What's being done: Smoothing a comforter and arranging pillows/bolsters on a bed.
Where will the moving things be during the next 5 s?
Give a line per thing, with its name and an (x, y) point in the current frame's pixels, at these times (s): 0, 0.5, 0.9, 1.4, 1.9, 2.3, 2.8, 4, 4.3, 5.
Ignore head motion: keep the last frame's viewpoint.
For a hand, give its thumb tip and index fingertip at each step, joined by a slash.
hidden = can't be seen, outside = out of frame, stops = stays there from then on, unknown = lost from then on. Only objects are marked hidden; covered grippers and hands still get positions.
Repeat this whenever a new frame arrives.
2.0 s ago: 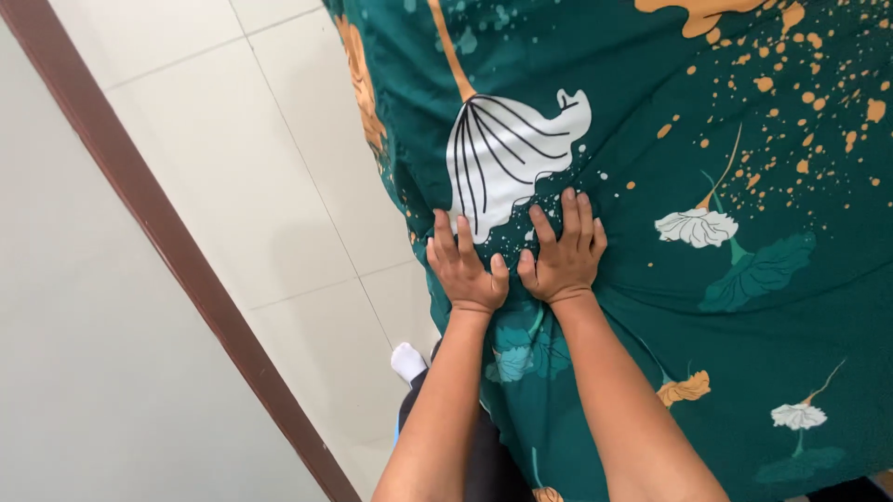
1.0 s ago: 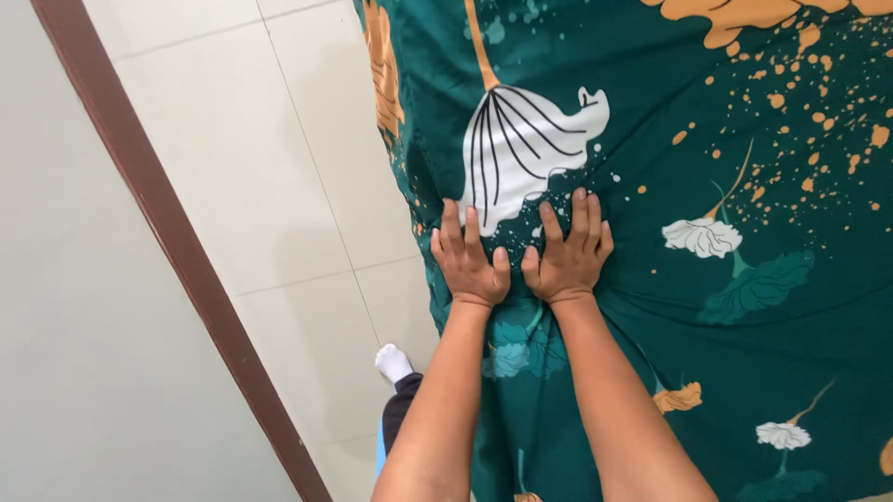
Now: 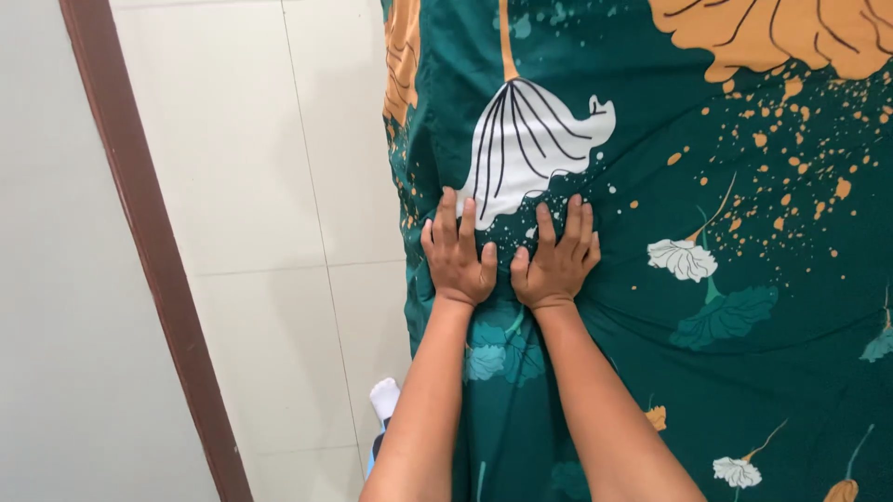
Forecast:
dark green floral comforter: (649, 244) (649, 250) (649, 338) (568, 447) (596, 471) (594, 476) (596, 479) (617, 469) (644, 458) (618, 444)
left hand: (492, 242)/(469, 198) (492, 243)/(468, 200) (494, 255)/(473, 219) (454, 430)/(445, 412) (459, 423)/(449, 423) (449, 432)/(444, 436) (457, 453)/(449, 460) (501, 464)/(474, 443) (502, 460)/(472, 437) (502, 454)/(469, 425)
right hand: (520, 245)/(544, 204) (520, 248)/(542, 205) (525, 256)/(551, 213) (491, 367)/(508, 333) (483, 437)/(497, 406) (482, 440)/(495, 407) (472, 456)/(483, 427) (532, 458)/(537, 429) (530, 456)/(539, 428) (528, 444)/(536, 413)

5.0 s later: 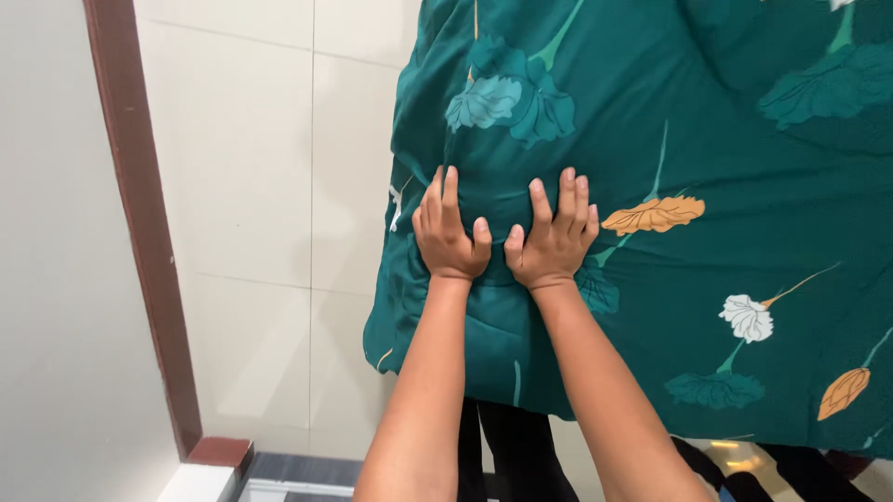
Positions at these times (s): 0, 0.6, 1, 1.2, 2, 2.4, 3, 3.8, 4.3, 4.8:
dark green floral comforter: (642, 216) (660, 206) (660, 221) (649, 255) (553, 343) (553, 341) (533, 359) (633, 412) (623, 391) (639, 329)
left hand: (483, 214)/(450, 168) (484, 215)/(449, 170) (484, 224)/(449, 178) (478, 232)/(442, 190) (403, 340)/(403, 340) (396, 335)/(394, 340) (403, 386)/(402, 385) (481, 390)/(458, 367) (483, 382)/(462, 352) (487, 372)/(466, 339)
right hand: (517, 223)/(539, 180) (517, 224)/(538, 181) (518, 228)/(539, 186) (517, 234)/(540, 189) (452, 343)/(461, 308) (436, 376)/(433, 347) (451, 385)/(450, 357) (523, 422)/(514, 402) (554, 369)/(553, 337) (557, 357)/(557, 319)

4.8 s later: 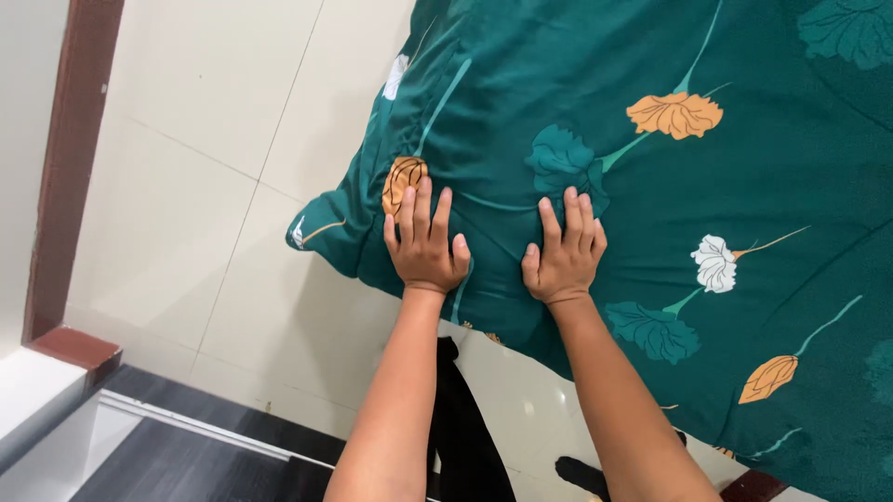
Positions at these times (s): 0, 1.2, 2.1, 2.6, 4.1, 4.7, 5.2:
dark green floral comforter: (635, 209) (610, 225) (658, 197) (580, 272) (562, 313) (567, 361) (527, 355)
left hand: (458, 231)/(446, 189) (458, 231)/(446, 191) (459, 232)/(445, 192) (447, 245)/(427, 206) (438, 267)/(427, 237) (437, 280)/(427, 254) (378, 314)/(357, 301)
right hand: (533, 241)/(548, 197) (531, 240)/(544, 198) (531, 245)/(546, 201) (516, 259)/(544, 213) (504, 277)/(524, 246) (451, 322)/(480, 291) (443, 324)/(445, 295)

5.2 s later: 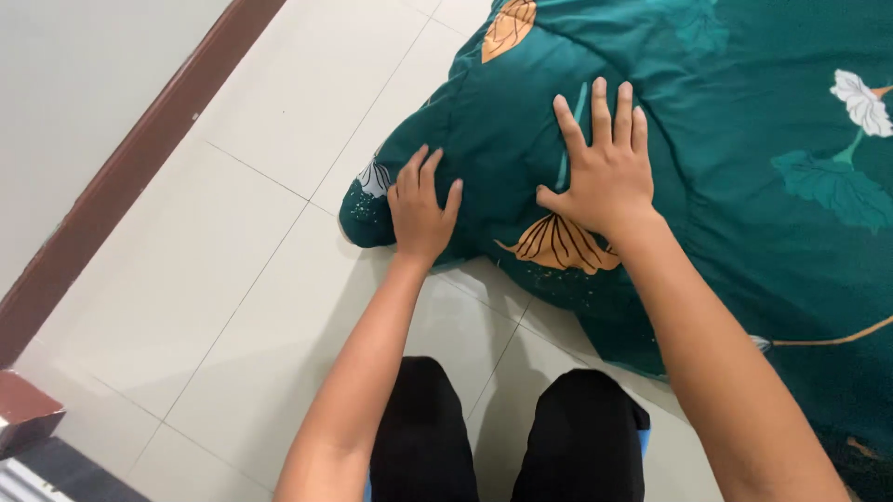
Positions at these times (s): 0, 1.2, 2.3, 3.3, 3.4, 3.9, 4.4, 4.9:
dark green floral comforter: (670, 188) (678, 185) (693, 201) (582, 214) (572, 229) (575, 271) (610, 287) (642, 297)
left hand: (458, 188)/(437, 154) (449, 156)/(427, 136) (459, 103)/(456, 109) (418, 220)/(408, 215) (402, 218)/(401, 219) (442, 248)/(434, 236) (520, 283)/(524, 269) (553, 310)/(563, 298)
right hand: (541, 194)/(558, 100) (534, 190)/(554, 97) (539, 184)/(552, 102) (478, 248)/(481, 216) (474, 263)/(475, 235) (513, 298)/(502, 282) (560, 313)/(562, 294) (590, 305)/(591, 296)

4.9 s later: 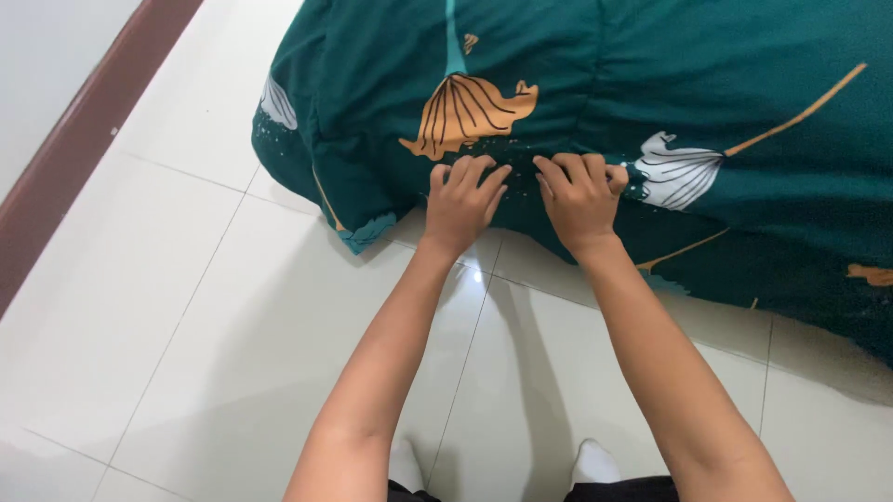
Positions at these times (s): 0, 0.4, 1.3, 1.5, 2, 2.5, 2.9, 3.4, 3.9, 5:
dark green floral comforter: (593, 139) (617, 147) (603, 161) (600, 164) (619, 151) (625, 155) (627, 151) (638, 152) (639, 142) (724, 168)
left hand: (502, 188)/(508, 166) (504, 180)/(514, 158) (490, 188)/(499, 179) (530, 204)/(527, 175) (539, 184)/(546, 171) (562, 187)/(566, 167) (586, 187)/(599, 170) (613, 196)/(617, 174) (588, 188)/(601, 185) (696, 215)/(712, 211)
right hand: (543, 175)/(539, 157) (538, 173)/(541, 168) (553, 185)/(541, 183) (554, 189)/(543, 185) (636, 211)/(654, 184) (661, 195)/(661, 201) (654, 190)/(655, 191) (630, 188)/(636, 188) (633, 199)/(635, 198) (740, 225)/(746, 212)

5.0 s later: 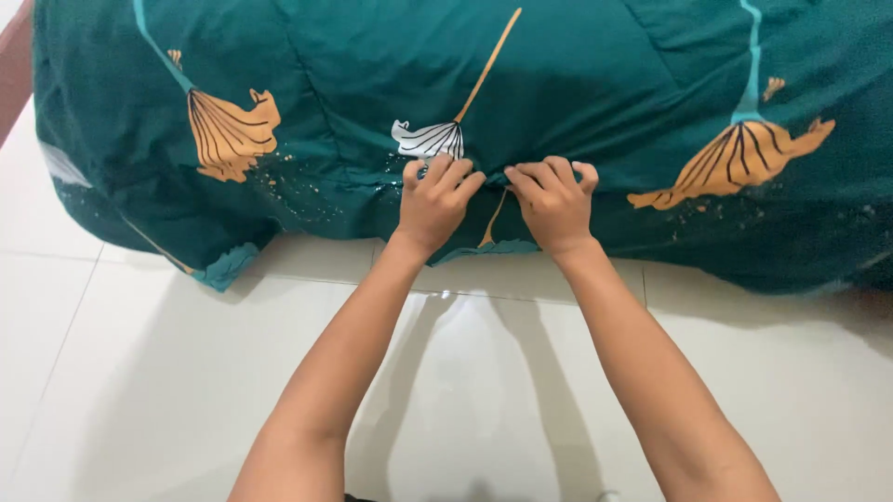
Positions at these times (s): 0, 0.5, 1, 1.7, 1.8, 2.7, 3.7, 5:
dark green floral comforter: (474, 132) (494, 115) (517, 118) (582, 120) (594, 122) (554, 105) (570, 111) (603, 122)
left hand: (466, 182)/(477, 175) (482, 176)/(486, 171) (513, 182)/(513, 167) (540, 185)/(540, 173) (555, 192)/(555, 177) (594, 176)/(594, 153) (607, 178)/(596, 184) (655, 189)/(650, 189)
right hand: (513, 183)/(508, 169) (522, 176)/(517, 170) (528, 187)/(522, 173) (560, 197)/(555, 169) (591, 196)/(589, 171) (649, 169)/(646, 173) (645, 182)/(656, 177) (715, 192)/(710, 190)

